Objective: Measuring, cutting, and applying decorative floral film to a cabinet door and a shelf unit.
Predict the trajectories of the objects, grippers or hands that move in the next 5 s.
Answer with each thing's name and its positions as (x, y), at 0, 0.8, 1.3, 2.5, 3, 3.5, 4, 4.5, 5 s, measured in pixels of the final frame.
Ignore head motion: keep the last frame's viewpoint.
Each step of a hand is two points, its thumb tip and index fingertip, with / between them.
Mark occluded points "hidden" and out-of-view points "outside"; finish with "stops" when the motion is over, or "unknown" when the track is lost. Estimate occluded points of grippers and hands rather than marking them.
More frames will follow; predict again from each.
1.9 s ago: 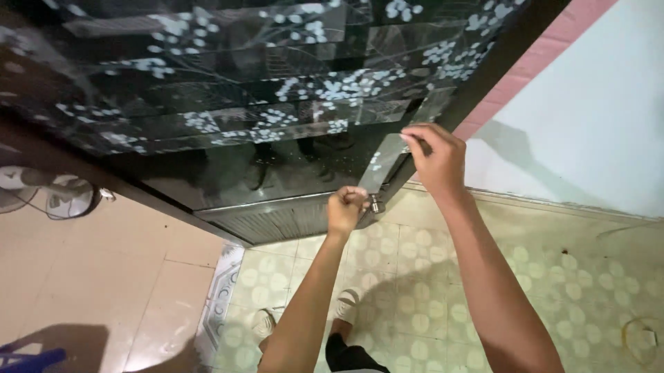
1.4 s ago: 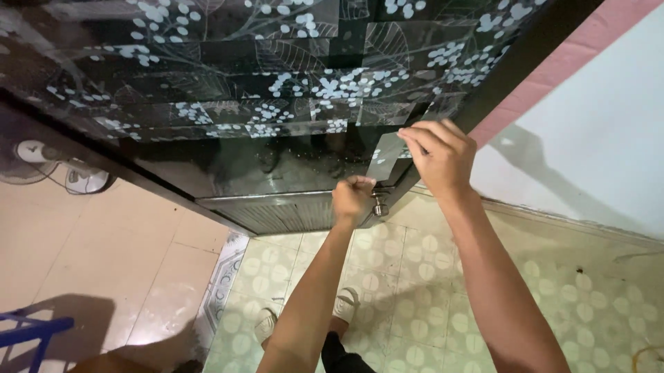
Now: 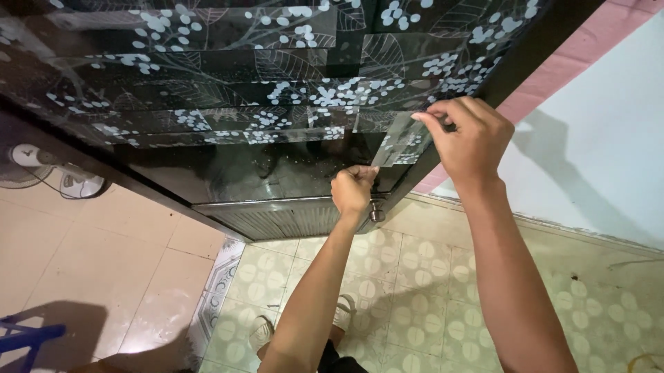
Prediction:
left hand: (375, 171)/(374, 171) (367, 184)/(362, 182) (385, 183)/(367, 174) (383, 183)/(381, 167) stops
right hand: (418, 111)/(431, 109) (417, 114)/(432, 113) (418, 112)/(431, 111) (412, 126)/(421, 125) (412, 125)/(422, 124) (396, 156)/(393, 157) (397, 154)/(395, 151) (405, 124)/(401, 119) (387, 138)/(383, 135)

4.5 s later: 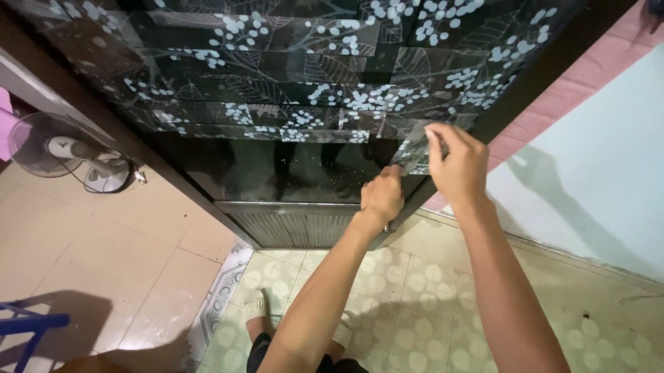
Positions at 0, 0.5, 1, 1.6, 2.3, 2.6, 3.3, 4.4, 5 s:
left hand: (396, 190)/(398, 176) (397, 191)/(399, 174) (353, 211)/(354, 204) (303, 260)/(304, 249) (322, 264)/(326, 252) (322, 266)/(326, 256) (268, 291)/(274, 281) outside outside
right hand: (427, 133)/(424, 128) (409, 145)/(405, 142) (420, 169)/(420, 158) (417, 142)/(432, 128) (428, 137)/(446, 129) (432, 149)/(436, 147) (379, 221)/(376, 217) outside outside

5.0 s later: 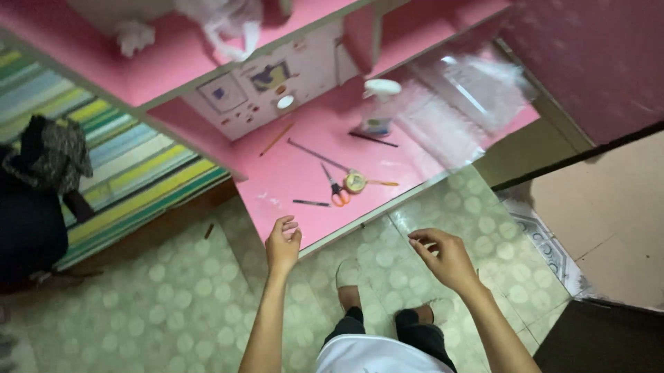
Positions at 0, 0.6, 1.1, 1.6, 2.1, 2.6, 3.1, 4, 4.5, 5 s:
translucent floral film strip: (269, 204) (269, 204) (351, 219) (635, 253) outside outside outside outside outside outside
left hand: (297, 233)/(292, 219) (286, 238)/(266, 209) (347, 221)/(345, 216) (618, 291)/(617, 261) outside outside outside outside outside outside
right hand: (414, 244)/(410, 237) (366, 253)/(364, 247) (393, 248)/(392, 238) outside outside outside outside outside outside outside

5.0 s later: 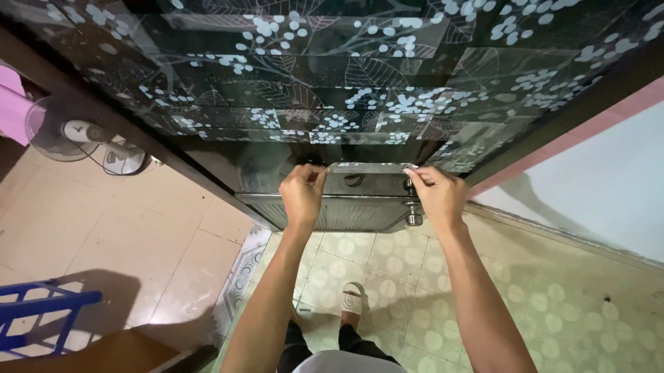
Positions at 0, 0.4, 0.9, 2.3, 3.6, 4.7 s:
translucent floral film strip: (369, 168) (370, 164) (381, 160) (387, 150) (270, 158) (222, 150)
left hand: (327, 172)/(322, 174) (327, 170)/(323, 172) (332, 165)/(331, 166) (338, 155)/(323, 156) (225, 169)/(207, 174) (176, 151)/(150, 160)
right hand: (410, 172)/(415, 173) (414, 169)/(418, 169) (429, 165)/(435, 168) (437, 154)/(446, 150) (319, 169)/(322, 164) (268, 158)/(278, 158)

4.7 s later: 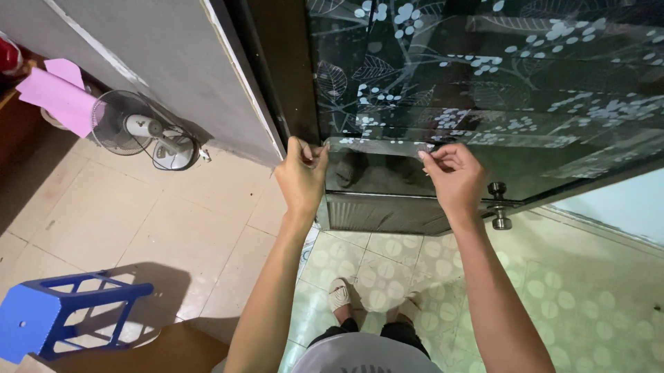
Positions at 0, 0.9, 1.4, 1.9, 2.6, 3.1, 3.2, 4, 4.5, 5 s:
left hand: (328, 148)/(310, 155) (327, 148)/(310, 157) (328, 150)/(310, 156) (326, 151)/(310, 156) (324, 151)/(310, 157) (325, 150)/(310, 155) (326, 150)/(308, 154) (332, 158)/(322, 165) (324, 186)/(320, 161) (319, 195)/(318, 171)
right hand: (421, 157)/(434, 157) (423, 153)/(437, 160) (424, 153)/(439, 158) (348, 170)/(343, 161) (381, 152)/(375, 147) (404, 152)/(400, 148) (405, 152)/(400, 147) (405, 153)/(400, 148) (341, 162)/(334, 152) (327, 160)/(320, 147)

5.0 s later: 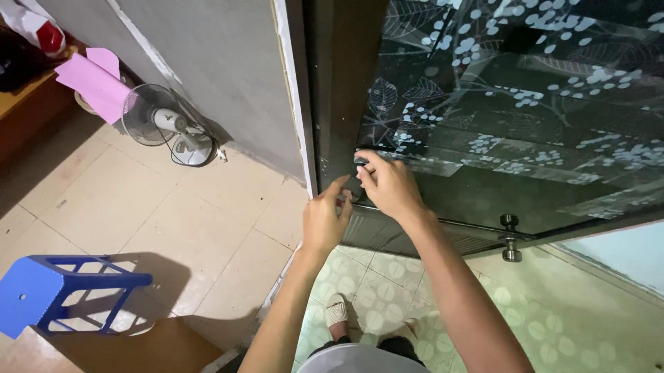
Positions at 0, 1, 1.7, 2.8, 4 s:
left hand: (348, 201)/(349, 178) (347, 206)/(350, 183) (393, 186)/(393, 165) stops
right hand: (362, 168)/(356, 156) (374, 179)/(364, 164) (447, 184)/(444, 176) (439, 173)/(433, 167) (468, 192)/(460, 187)

